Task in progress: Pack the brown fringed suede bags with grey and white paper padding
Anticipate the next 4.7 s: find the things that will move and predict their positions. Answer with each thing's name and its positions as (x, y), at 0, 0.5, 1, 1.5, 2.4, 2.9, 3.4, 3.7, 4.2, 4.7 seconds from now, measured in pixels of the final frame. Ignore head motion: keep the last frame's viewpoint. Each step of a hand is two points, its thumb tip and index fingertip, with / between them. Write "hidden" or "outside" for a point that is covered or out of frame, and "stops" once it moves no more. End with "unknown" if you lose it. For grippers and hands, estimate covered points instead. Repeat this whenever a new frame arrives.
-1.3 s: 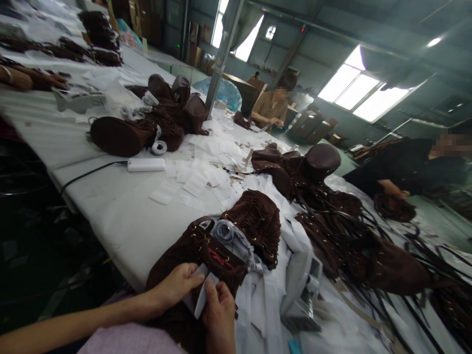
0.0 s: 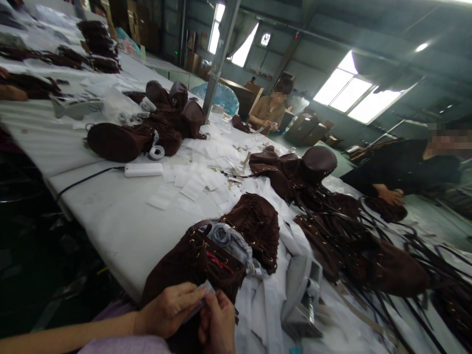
brown fringed suede bag: (192, 269) (191, 270) (189, 274) (191, 289) (190, 285) (190, 284) (191, 288) (193, 286) (188, 282) (188, 278)
folded grey-white paper wrap: (201, 296) (198, 293) (194, 291) (195, 295) (194, 294) (194, 293) (194, 294) (198, 290) (192, 295) (191, 300)
small piece of clear tape: hidden hidden hidden hidden (308, 313) (320, 316) (308, 339) (256, 332) (198, 291) hidden
left hand: (194, 304)/(211, 290) (202, 299)/(206, 284) (205, 286)/(196, 301) (202, 290)/(192, 307) (199, 290)/(191, 306) (200, 292)/(193, 305) (202, 291)/(194, 304) (204, 292)/(196, 304) (197, 296)/(190, 307) (193, 304)/(193, 308)

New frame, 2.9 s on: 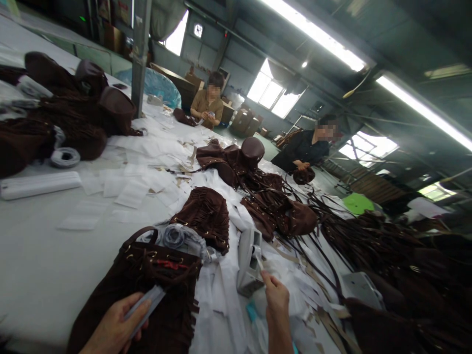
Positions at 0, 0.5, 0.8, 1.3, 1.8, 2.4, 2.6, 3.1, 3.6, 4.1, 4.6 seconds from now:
brown fringed suede bag: (140, 296) (141, 299) (144, 296) (136, 295) (138, 291) (139, 287) (139, 286) (142, 284) stops
small piece of clear tape: (260, 266) (255, 287) (215, 304) (150, 298) hidden hidden hidden hidden hidden hidden hidden
left hand: (153, 298)/(149, 315) (154, 297)/(149, 313) (156, 296)/(150, 312) (150, 304)/(144, 319) (148, 313)/(148, 318) (150, 303)/(145, 315) (150, 303)/(148, 312) (151, 295)/(150, 306) stops
right hand: (262, 268)/(258, 273) (256, 289)/(251, 301) (220, 301)/(218, 309) (151, 295)/(151, 310) (152, 292)/(156, 321) (153, 288)/(157, 316) (154, 288)/(154, 318) (155, 294)/(153, 313) (152, 293)/(150, 314) (153, 294)/(146, 322) (164, 290)/(157, 317)

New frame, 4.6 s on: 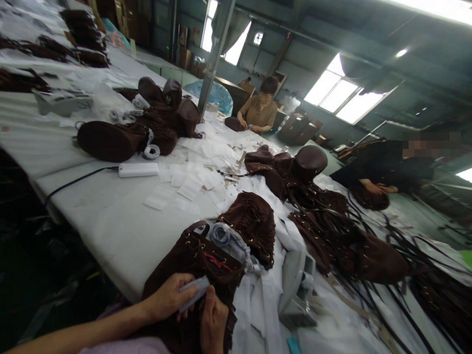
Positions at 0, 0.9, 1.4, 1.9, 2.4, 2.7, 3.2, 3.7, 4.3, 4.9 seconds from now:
brown fringed suede bag: (193, 272) (192, 271) (193, 271) (192, 275) (192, 275) (192, 274) (192, 277) (192, 276) (193, 285) (192, 287)
left hand: (201, 285)/(196, 295) (202, 284)/(199, 294) (203, 284)/(198, 293) (192, 290)/(191, 279) (192, 289)/(196, 278) (192, 295)/(197, 291) (191, 299)/(195, 302) (192, 296)/(193, 290) (193, 296)/(186, 295) (194, 298)/(186, 294)
right hand: (211, 287)/(201, 310) (204, 281)/(198, 301) (204, 279)/(197, 300) (205, 277)/(201, 299) (206, 278)/(200, 296) (205, 278)/(201, 298) (199, 281)/(196, 293) (199, 284)/(194, 293) (225, 292)/(218, 307) (310, 301)/(300, 309)

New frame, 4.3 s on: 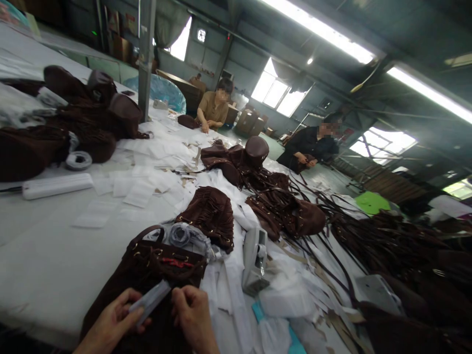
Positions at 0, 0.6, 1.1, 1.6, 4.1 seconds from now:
brown fringed suede bag: (149, 291) (147, 293) (148, 292) (148, 296) (137, 328)
folded grey-white paper wrap: (150, 300) (150, 301) (151, 299) (151, 299) (155, 316)
small piece of clear tape: hidden (260, 268) (262, 273) (258, 289) hidden
right hand: (182, 284)/(177, 301) (261, 263)/(257, 273) (265, 277)/(262, 284) (259, 289)/(256, 310) (154, 319)/(155, 314)

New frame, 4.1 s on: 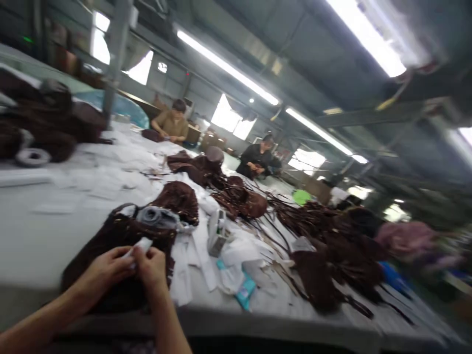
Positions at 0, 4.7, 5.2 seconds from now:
folded grey-white paper wrap: (139, 250) (148, 246) (148, 246)
white paper padding strip: hidden (225, 234) (165, 213)
right hand: (139, 247)/(138, 253) (223, 231)/(221, 236) (156, 215)/(151, 226)

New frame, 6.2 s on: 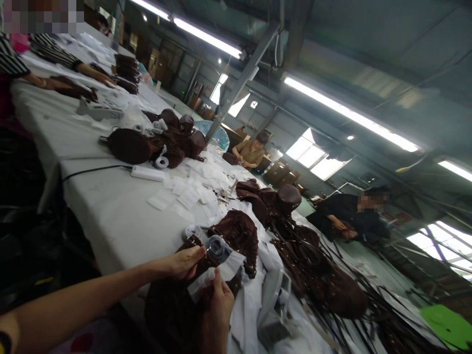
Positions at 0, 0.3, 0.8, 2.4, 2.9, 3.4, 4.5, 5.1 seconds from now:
brown fringed suede bag: (180, 300) (179, 299) (177, 297) (184, 281) (194, 269) (204, 257) (183, 255) (179, 262)
white paper padding strip: (217, 275) (215, 274) (213, 269) (213, 245) (223, 232) (232, 221) (212, 220) (204, 226)
left hand: (206, 250)/(198, 265) (203, 253)/(197, 264) (199, 264)/(190, 270) (196, 263)/(207, 240) unknown
right hand: (217, 267)/(209, 276) (220, 263)/(214, 268) (218, 256)/(211, 263) (211, 248)/(199, 260) unknown

